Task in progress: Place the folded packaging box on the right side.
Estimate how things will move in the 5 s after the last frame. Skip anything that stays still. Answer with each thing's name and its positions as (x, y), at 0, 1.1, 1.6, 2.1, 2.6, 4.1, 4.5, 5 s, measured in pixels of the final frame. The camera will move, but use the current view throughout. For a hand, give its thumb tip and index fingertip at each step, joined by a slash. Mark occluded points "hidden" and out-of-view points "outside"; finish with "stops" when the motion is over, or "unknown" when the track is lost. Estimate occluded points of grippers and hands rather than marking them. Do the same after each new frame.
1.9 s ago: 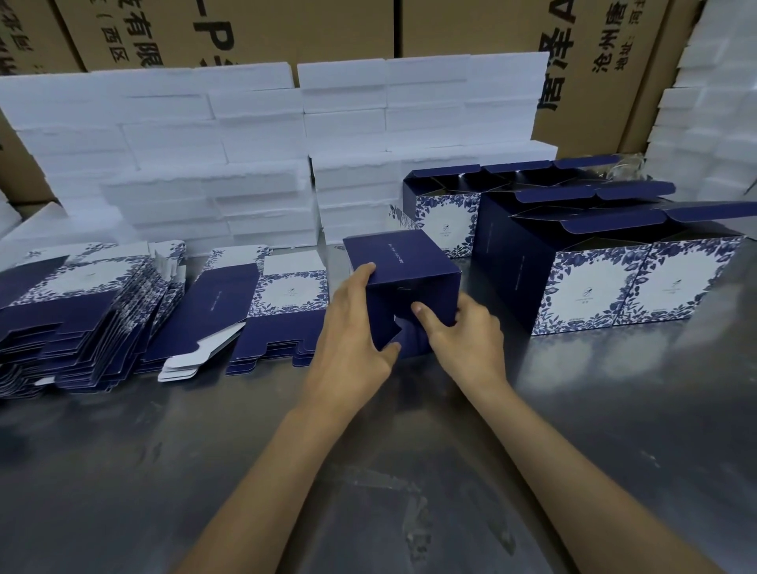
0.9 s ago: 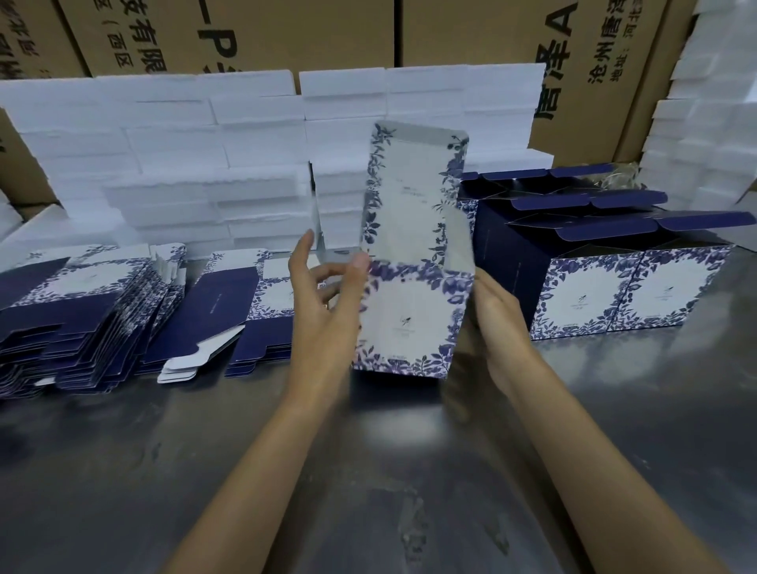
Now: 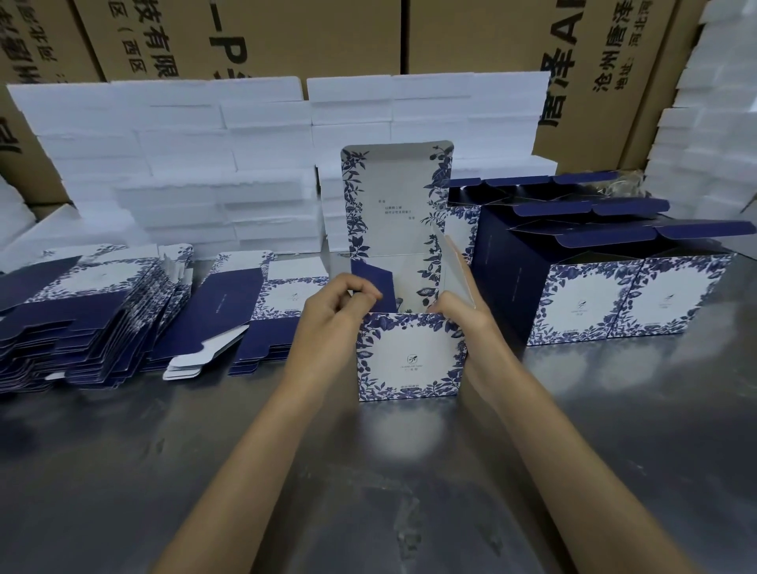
navy and white floral packaging box: (409, 331) (412, 329) (410, 341) (408, 347) (412, 352) (417, 362) stops
left hand: (368, 296)/(379, 301) (357, 268)/(374, 273) (358, 277)/(362, 260) (366, 280)/(371, 262) (367, 288)/(375, 268) (372, 288)/(386, 270) (395, 267)/(399, 275) (373, 270)/(361, 284)
right hand: (426, 307)/(427, 260) (434, 306)/(436, 246) (444, 275)/(428, 254) (449, 302)/(438, 307) (450, 284)/(448, 288) (454, 293)/(436, 273) (408, 272)/(407, 281) (418, 269)/(445, 289)

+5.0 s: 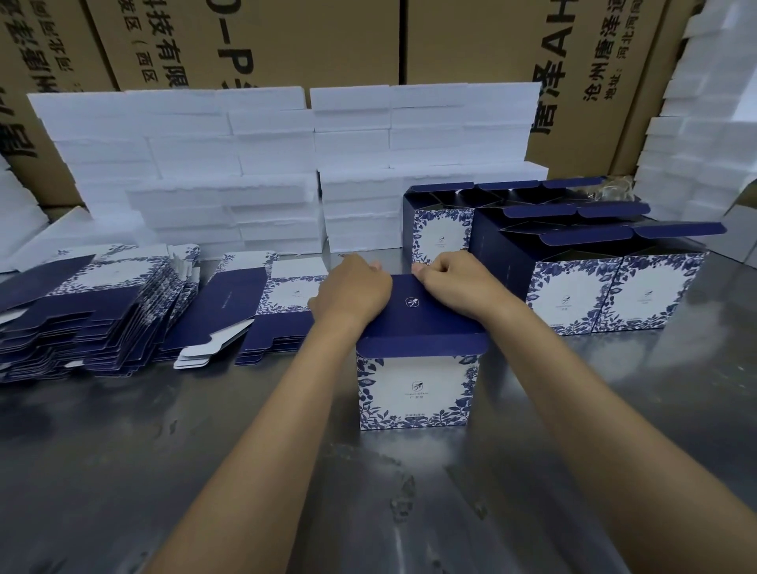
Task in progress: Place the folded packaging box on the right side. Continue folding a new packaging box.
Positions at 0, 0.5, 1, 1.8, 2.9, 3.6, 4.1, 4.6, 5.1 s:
navy and white floral packaging box: (416, 354) (416, 352) (408, 362) (407, 345) (435, 304) (448, 248) (450, 240) (452, 253) (452, 253)
left hand: (371, 266)/(360, 280) (366, 261)/(367, 250) (423, 337)/(417, 307) (391, 339)/(397, 316) (415, 295)/(425, 278) (433, 241)/(440, 233) (431, 251)/(427, 216) (311, 311)/(308, 283) (221, 320)/(214, 302)
right hand: (412, 266)/(437, 283) (427, 251)/(438, 251) (428, 306)/(417, 311) (423, 337)/(417, 320) (446, 329)/(441, 257) (450, 268)/(455, 221) (429, 281)/(457, 226) (317, 351)/(323, 335) (302, 313)/(312, 322)

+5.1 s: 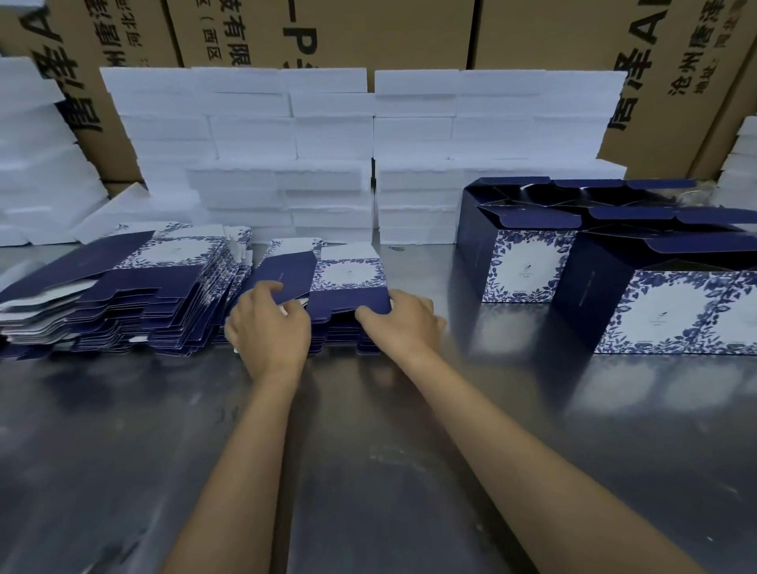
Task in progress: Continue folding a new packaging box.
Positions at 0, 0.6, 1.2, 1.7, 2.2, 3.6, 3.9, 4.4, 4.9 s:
navy and white floral packaging box: (312, 284) (318, 283) (319, 284) (315, 271) (369, 252) (429, 311) (422, 317) (425, 334) (456, 293)
left hand: (282, 306)/(275, 287) (275, 299)/(238, 280) (288, 306)/(245, 290) (282, 289)/(255, 275) (329, 288)/(308, 206) (386, 314)/(372, 286) (382, 304)/(373, 286) (368, 275)/(377, 296) (398, 289)/(405, 300)
right hand: (364, 306)/(373, 316) (373, 306)/(382, 315) (377, 310)/(391, 319) (373, 280)/(391, 288) (445, 254)/(423, 270) (490, 325)/(486, 299) (498, 315)/(480, 303) (509, 307)/(488, 295) (548, 291)/(532, 272)

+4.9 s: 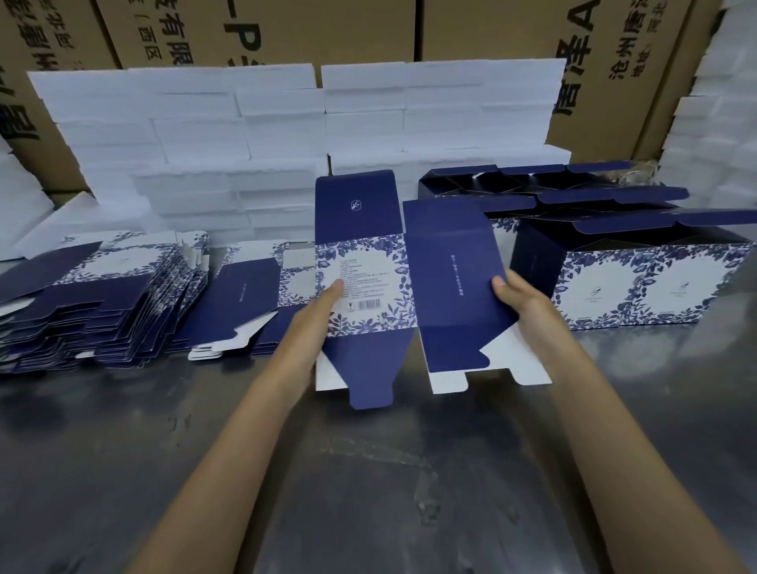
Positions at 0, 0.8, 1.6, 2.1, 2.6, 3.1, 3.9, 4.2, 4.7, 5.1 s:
navy and white floral packaging box: (412, 284) (392, 295) (400, 296) (395, 298) (389, 299) (389, 300) (401, 300) stops
left hand: (346, 285)/(357, 296) (358, 307)/(351, 256) (394, 290)/(391, 271) (386, 301)/(374, 270) (367, 314)/(377, 274) (369, 310)/(376, 273) (393, 306)/(398, 277) (399, 301)/(399, 282) (398, 296)/(398, 280) (391, 298)/(395, 279)
right hand: (490, 277)/(474, 260) (447, 319)/(426, 271) (419, 306)/(431, 290) (413, 313)/(444, 319) (416, 349)/(448, 361) (420, 319)/(458, 339) (421, 300)/(425, 275) (404, 303)/(407, 282) (406, 299)/(408, 284) (416, 301)/(416, 284)

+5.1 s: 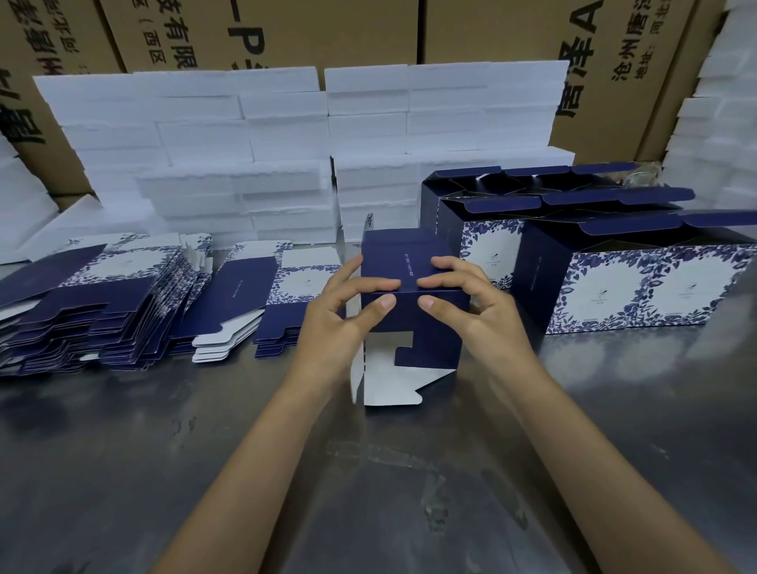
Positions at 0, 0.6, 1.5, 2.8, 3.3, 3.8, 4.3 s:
navy and white floral packaging box: (410, 305) (380, 287) (388, 297) (411, 315) (414, 316) (417, 314) (411, 299)
left hand: (396, 300)/(400, 280) (326, 316)/(323, 270) (364, 279)/(354, 248) (405, 303)/(410, 291) (403, 305)/(407, 287) (386, 301)/(408, 291) (434, 368)/(411, 314)
right hand: (421, 302)/(422, 286) (434, 317)/(428, 288) (404, 330)/(414, 259) (419, 307)/(416, 290) (428, 306)/(422, 287) (433, 304)/(427, 284) (458, 280)/(447, 254)

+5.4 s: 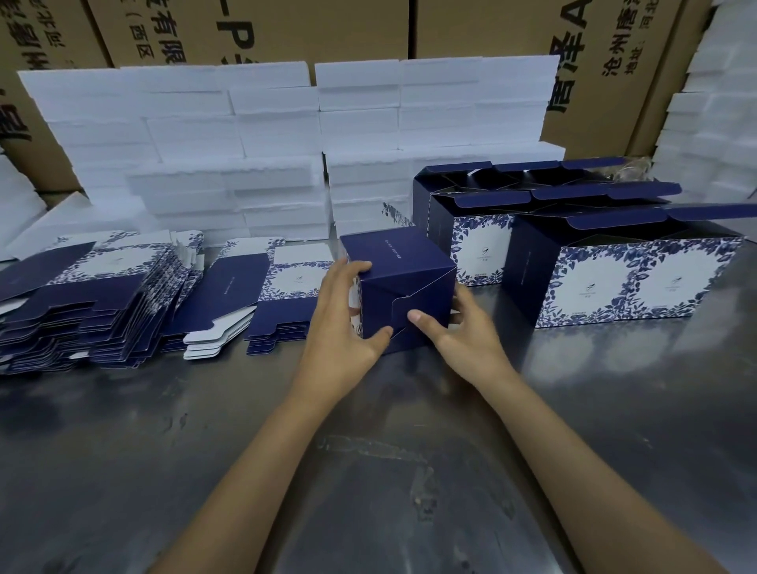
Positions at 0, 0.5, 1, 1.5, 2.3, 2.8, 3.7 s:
navy and white floral packaging box: (400, 289) (410, 289) (401, 290) (389, 286) (423, 324) (426, 323) (411, 326)
left hand: (392, 328)/(374, 265) (397, 329)/(383, 271) (349, 276)/(343, 269) (399, 288)/(307, 223) (368, 282)/(393, 280) (375, 264)/(383, 271) (362, 259)/(368, 260)
right hand: (411, 312)/(429, 286) (421, 301)/(443, 293) (447, 268)/(449, 273) (456, 295)/(450, 267) (439, 295)/(446, 242) (450, 298)/(445, 244) (465, 256)/(475, 310)

